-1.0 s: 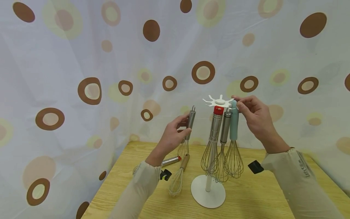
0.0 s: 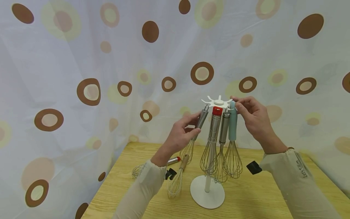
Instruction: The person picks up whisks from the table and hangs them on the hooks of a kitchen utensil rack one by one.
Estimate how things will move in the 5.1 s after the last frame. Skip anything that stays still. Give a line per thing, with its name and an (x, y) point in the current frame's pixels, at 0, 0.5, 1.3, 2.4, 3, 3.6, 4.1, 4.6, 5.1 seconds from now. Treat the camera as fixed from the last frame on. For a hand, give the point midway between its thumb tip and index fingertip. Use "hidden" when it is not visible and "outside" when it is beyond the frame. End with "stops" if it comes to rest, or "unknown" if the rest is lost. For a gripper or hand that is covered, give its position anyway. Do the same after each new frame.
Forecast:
small steel whisk with hanging loop: (195, 136) (200, 136) (208, 143) stops
wooden-handled whisk: (179, 175) (179, 175) (179, 175) (179, 175) (179, 175) (178, 174) (178, 174) (179, 166) (180, 156)
left hand: (204, 120) (207, 121) (199, 131) (186, 159) (188, 161) (188, 164) (187, 163) (187, 155) (188, 145)

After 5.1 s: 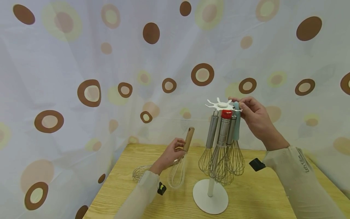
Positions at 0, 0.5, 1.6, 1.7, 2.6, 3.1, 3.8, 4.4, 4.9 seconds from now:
wooden-handled whisk: (183, 157) (190, 148) (193, 140) (194, 139) (193, 133) (195, 132) (201, 132) (215, 138) (215, 138)
left hand: (189, 146) (194, 135) (199, 130) (200, 129) (201, 125) (204, 125) (207, 124) (206, 129) (193, 138)

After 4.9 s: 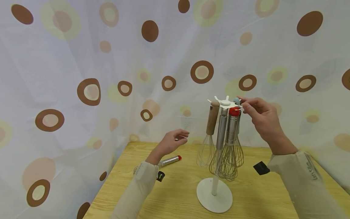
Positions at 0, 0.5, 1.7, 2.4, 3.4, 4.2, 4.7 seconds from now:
steel whisk with red cap: (159, 165) (159, 165) (159, 164) (161, 165) (188, 138) (195, 126) (199, 126)
left hand: (192, 135) (183, 151) (175, 159) (177, 162) (196, 131) (206, 121) (211, 118)

